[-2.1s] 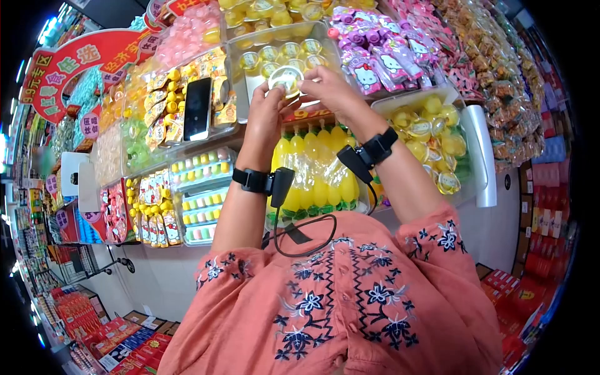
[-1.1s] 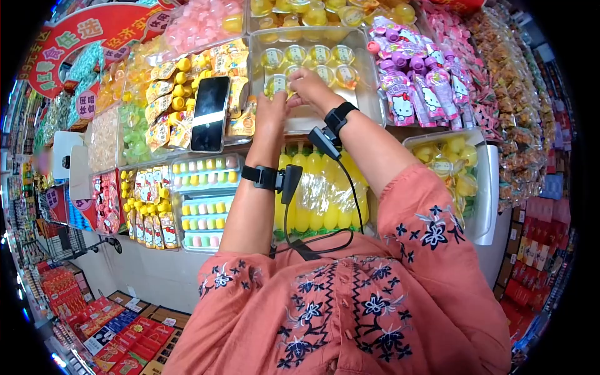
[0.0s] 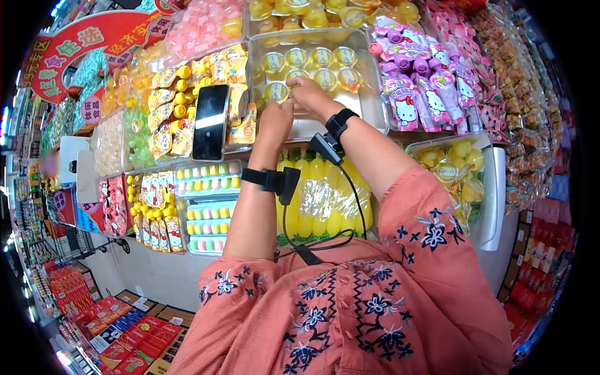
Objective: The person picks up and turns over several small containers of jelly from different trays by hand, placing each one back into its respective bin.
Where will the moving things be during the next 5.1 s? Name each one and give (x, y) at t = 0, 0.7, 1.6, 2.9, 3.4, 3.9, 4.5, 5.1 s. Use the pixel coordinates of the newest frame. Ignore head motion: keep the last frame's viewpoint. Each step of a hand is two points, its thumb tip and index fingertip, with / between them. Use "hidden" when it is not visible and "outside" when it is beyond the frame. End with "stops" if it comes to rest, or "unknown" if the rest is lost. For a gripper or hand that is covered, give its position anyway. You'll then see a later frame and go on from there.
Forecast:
orange jelly cup: hidden hidden hidden (444, 230) (444, 230) (437, 226) (454, 238) (425, 208)
left hand: (288, 101)/(279, 106) (299, 100)/(289, 106) (299, 95)/(279, 98) (352, 166)/(354, 170) (365, 178)/(365, 181) (370, 190)/(370, 194) (396, 208)/(397, 207) (411, 202)/(411, 198)
right hand: (292, 93)/(285, 84) (287, 96)/(280, 95) (292, 94)/(288, 91) (465, 210)/(460, 197) (460, 223)/(460, 214) (448, 227)/(448, 225) (464, 242)/(460, 240) (440, 215)/(431, 206)

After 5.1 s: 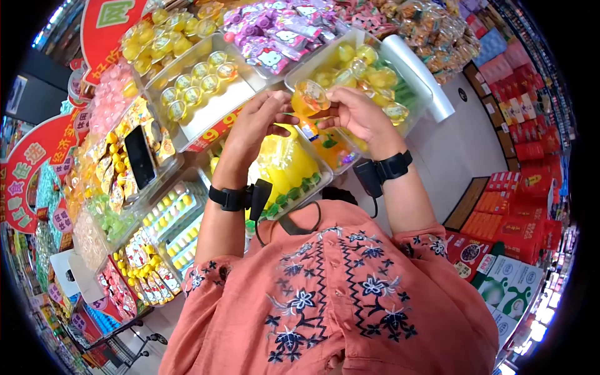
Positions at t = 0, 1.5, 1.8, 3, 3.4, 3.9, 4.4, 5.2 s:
orange jelly cup: (310, 97) (262, 92) (248, 81) (238, 84) stops
left hand: (279, 94)/(289, 98) (249, 85)/(248, 93) (233, 78)/(233, 85) (228, 89)/(232, 89) (228, 87)/(232, 88) (220, 60)/(224, 63) (260, 99)/(265, 103) (299, 84)/(316, 92)
right hand: (330, 94)/(318, 94) (277, 81)/(282, 87) (270, 69)/(271, 75) (276, 88)/(276, 93) (279, 91)/(278, 96) (351, 74)/(350, 76) (359, 95)/(361, 100) (338, 96)/(341, 93)

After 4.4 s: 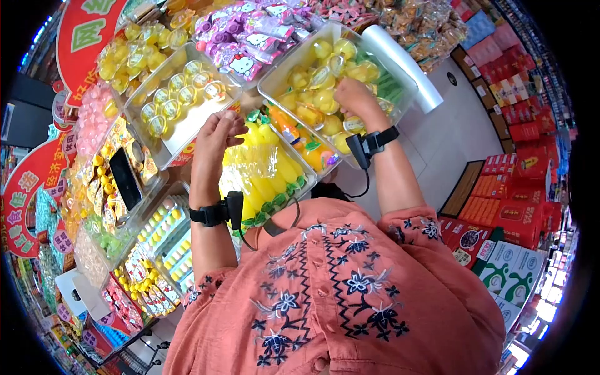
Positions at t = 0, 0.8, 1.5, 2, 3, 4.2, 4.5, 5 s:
yellow jelly cup: hidden (289, 106) (244, 118) (242, 120) (194, 107) stops
left hand: (230, 113)/(237, 115) (265, 96)/(286, 100) (218, 106)/(244, 98) (234, 115)/(241, 111) (192, 103)/(192, 107) (182, 85)/(187, 88) (227, 113)/(233, 110) (241, 126)/(247, 128)
right hand: (338, 93)/(340, 99) (308, 104)/(310, 100) (262, 114)/(259, 117) (254, 111)/(255, 110) (245, 109)/(240, 106) (304, 88)/(297, 87) (329, 97)/(330, 91) (314, 107)/(317, 105)

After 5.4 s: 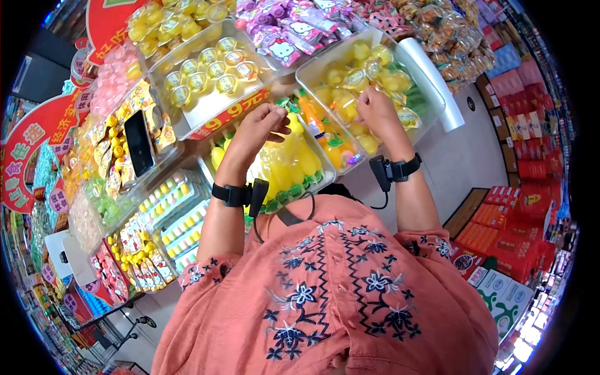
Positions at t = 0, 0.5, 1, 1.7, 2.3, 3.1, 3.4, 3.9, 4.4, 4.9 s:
orange jelly cup: (352, 109) (320, 105) (294, 98) (280, 93) (247, 80) (255, 84) stops
left hand: (282, 108)/(286, 116) (301, 90)/(317, 96) (282, 98)/(290, 88) (266, 92)/(273, 85) (244, 74)/(245, 82) (251, 89)/(243, 92) (259, 89)/(248, 92) (261, 81)/(248, 86) (279, 84)/(283, 88) (299, 101)/(301, 104)
right hand: (359, 103)/(362, 106) (340, 106)/(343, 100) (326, 99)/(324, 90) (313, 100)/(308, 95) (313, 103)/(308, 99) (312, 106)/(308, 102) (312, 107)/(307, 104) (322, 110)/(317, 107) (399, 91)/(397, 89) (385, 98)/(385, 107)

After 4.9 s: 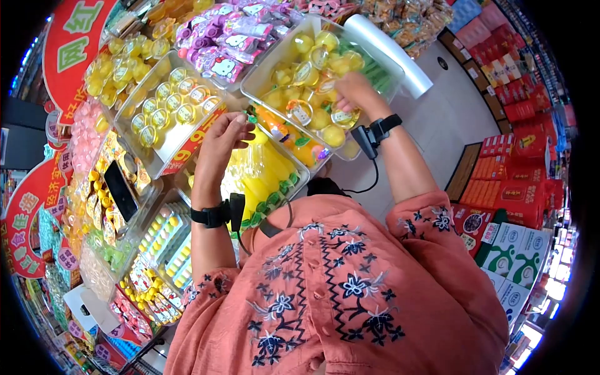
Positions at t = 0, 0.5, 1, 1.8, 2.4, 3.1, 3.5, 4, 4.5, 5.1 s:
orange jelly cup: (329, 89) (321, 82) (261, 125) (173, 113) (190, 125) stops
left hand: (241, 116)/(247, 118) (237, 118)/(246, 120) (239, 118)/(250, 112) (169, 115)/(175, 117) (189, 128)/(189, 135) (195, 128)/(186, 135) (194, 131)/(186, 137) (168, 105)/(173, 107) (213, 116)/(222, 123) (210, 126)/(217, 130)
right hand: (336, 84)/(340, 93) (337, 78)/(339, 86) (277, 113)/(284, 120) (249, 112)/(247, 114) (246, 119)/(246, 120) (252, 122)/(250, 123) (251, 121)/(250, 122) (318, 62)/(312, 64) (316, 67)/(316, 68) (309, 70)/(313, 76)

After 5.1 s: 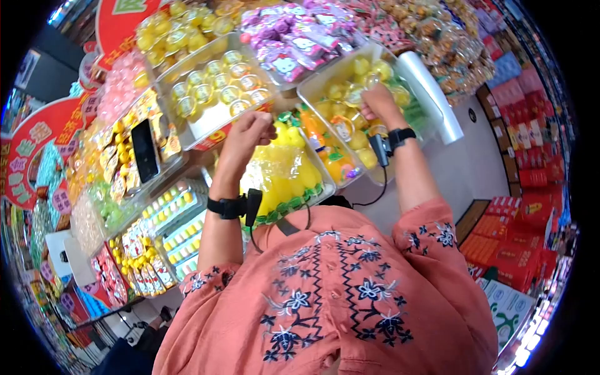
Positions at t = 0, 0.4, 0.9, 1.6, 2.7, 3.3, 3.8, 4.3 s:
yellow jelly cup: (357, 96) (341, 84) (291, 113) (281, 119) (207, 109) (208, 108) (210, 108) (218, 104)
left hand: (267, 115)/(270, 122) (277, 106)/(287, 110) (269, 115)/(274, 104) (264, 117)/(270, 113) (207, 108)/(208, 110) (206, 109)/(208, 111) (207, 109)/(210, 110) (203, 85)/(205, 87)
right hand: (363, 93)/(363, 99) (362, 85)/(362, 91) (311, 110)/(313, 116) (298, 107)/(299, 109) (283, 109)/(284, 114) (283, 111)/(284, 117) (288, 115)/(288, 122) (339, 106)/(336, 112)

